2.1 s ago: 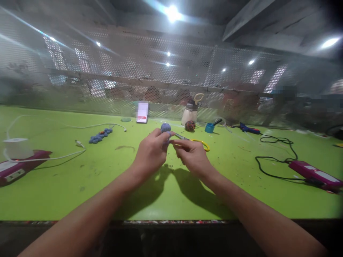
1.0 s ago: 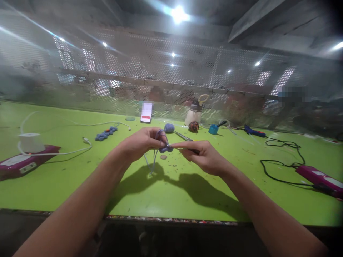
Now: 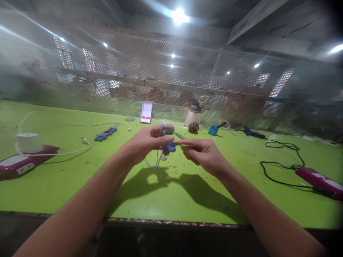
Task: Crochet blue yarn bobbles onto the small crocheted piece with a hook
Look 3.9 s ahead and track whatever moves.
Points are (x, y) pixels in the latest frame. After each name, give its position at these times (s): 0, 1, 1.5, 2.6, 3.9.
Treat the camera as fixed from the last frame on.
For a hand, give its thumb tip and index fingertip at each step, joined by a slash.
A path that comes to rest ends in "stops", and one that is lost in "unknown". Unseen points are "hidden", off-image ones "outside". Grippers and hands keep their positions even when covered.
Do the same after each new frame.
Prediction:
left hand: (175, 138)/(174, 129) (179, 146)/(176, 121) (177, 148)/(173, 120) (172, 137)/(175, 128) (171, 146)/(176, 130)

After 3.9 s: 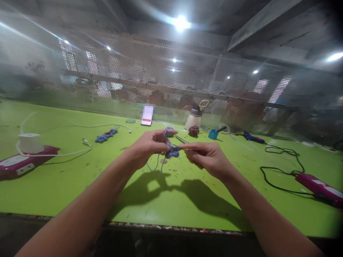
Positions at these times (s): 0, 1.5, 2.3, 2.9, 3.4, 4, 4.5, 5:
small blue crocheted piece: (172, 152) (179, 148) (177, 151) (175, 155) (177, 148) (177, 148) (173, 151) (173, 152)
green-handled crochet hook: (183, 148) (190, 147) (188, 148) (185, 149) (187, 146) (188, 146) (185, 148) (183, 149)
left hand: (172, 149)/(178, 133) (181, 149)/(180, 122) (178, 148)/(182, 129) (181, 150)/(181, 133) (181, 150)/(180, 129) (182, 151)/(182, 129) (175, 133)/(179, 130) (180, 156)/(180, 131)
right hand: (186, 152)/(179, 148) (194, 153)/(187, 146) (191, 153)/(184, 146) (187, 153)/(180, 147) (189, 150)/(183, 143) (190, 150)/(184, 143) (187, 152)/(180, 146) (185, 153)/(176, 148)

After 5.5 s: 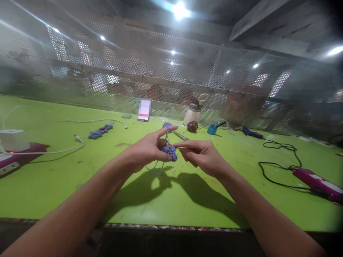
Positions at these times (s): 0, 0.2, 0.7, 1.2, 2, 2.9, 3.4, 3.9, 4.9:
left hand: (176, 160)/(176, 128) (177, 160)/(177, 128) (172, 148)/(175, 129) (180, 156)/(175, 130) (174, 157)/(175, 131) (177, 150)/(176, 132) (176, 156)/(176, 130) (177, 156)/(176, 129) (174, 145)/(170, 126)

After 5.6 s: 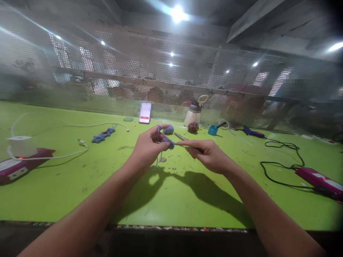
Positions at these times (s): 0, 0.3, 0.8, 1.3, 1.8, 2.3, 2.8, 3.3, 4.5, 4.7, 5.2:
small blue crocheted piece: (168, 144) (171, 145) (175, 150) (175, 153) (172, 151) (171, 149) (174, 150) stops
green-handled crochet hook: (188, 147) (189, 145) (189, 155) (186, 149) (184, 150) (190, 156) (186, 151) stops
left hand: (174, 143)/(170, 127) (176, 145)/(172, 125) (181, 152)/(163, 122) (163, 135)/(159, 124) (160, 126)/(166, 129) (176, 148)/(171, 126) (175, 147)/(173, 132) (174, 150)/(174, 132) (177, 153)/(172, 126) stops
right hand: (188, 150)/(176, 145) (187, 147)/(176, 140) (178, 146)/(178, 146) (180, 153)/(181, 152) (176, 154)/(177, 153) (179, 151)/(177, 150) (178, 154)/(180, 154) (178, 156)/(180, 155) (181, 156)/(179, 155) (181, 154)/(179, 153) (182, 151)/(175, 140)

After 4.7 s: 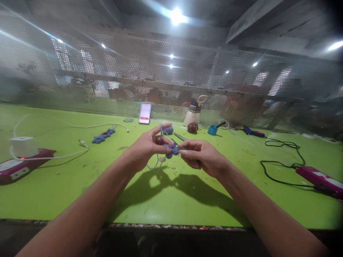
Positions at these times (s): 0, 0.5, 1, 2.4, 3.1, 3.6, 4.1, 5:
left hand: (175, 151)/(171, 126) (177, 151)/(171, 127) (177, 149)/(171, 125) (178, 147)/(173, 127) (178, 148)/(173, 127) (178, 150)/(173, 126) (180, 150)/(179, 124) (176, 148)/(178, 126)
right hand: (180, 153)/(178, 152) (181, 150)/(174, 139) (183, 149)/(178, 139) (183, 146)/(178, 138) (184, 146)/(179, 138) (185, 146)/(179, 138) (182, 148)/(178, 143) (182, 150)/(184, 148)

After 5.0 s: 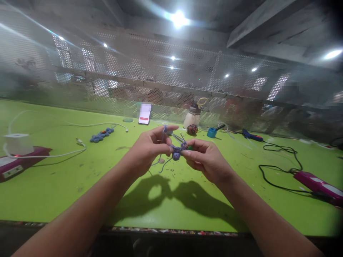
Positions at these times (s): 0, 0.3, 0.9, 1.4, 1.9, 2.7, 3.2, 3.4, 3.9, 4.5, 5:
small blue crocheted piece: (177, 151) (177, 152) (179, 150) (176, 151) (175, 152) (169, 151) (166, 153) (166, 153) (168, 152) stops
green-handled crochet hook: (189, 147) (188, 147) (190, 146) (187, 147) (185, 148) (186, 156) (187, 159) (187, 160) (186, 157) (181, 149) (185, 152)
right hand: (182, 152)/(184, 150) (182, 152)/(184, 150) (183, 151)/(185, 150) (180, 151)/(182, 150) (177, 152)/(180, 152) (178, 152)/(172, 141) (178, 154)/(172, 146) (177, 155)/(172, 148) (178, 148)/(176, 144) (179, 151)/(172, 142) (179, 150)/(173, 141)

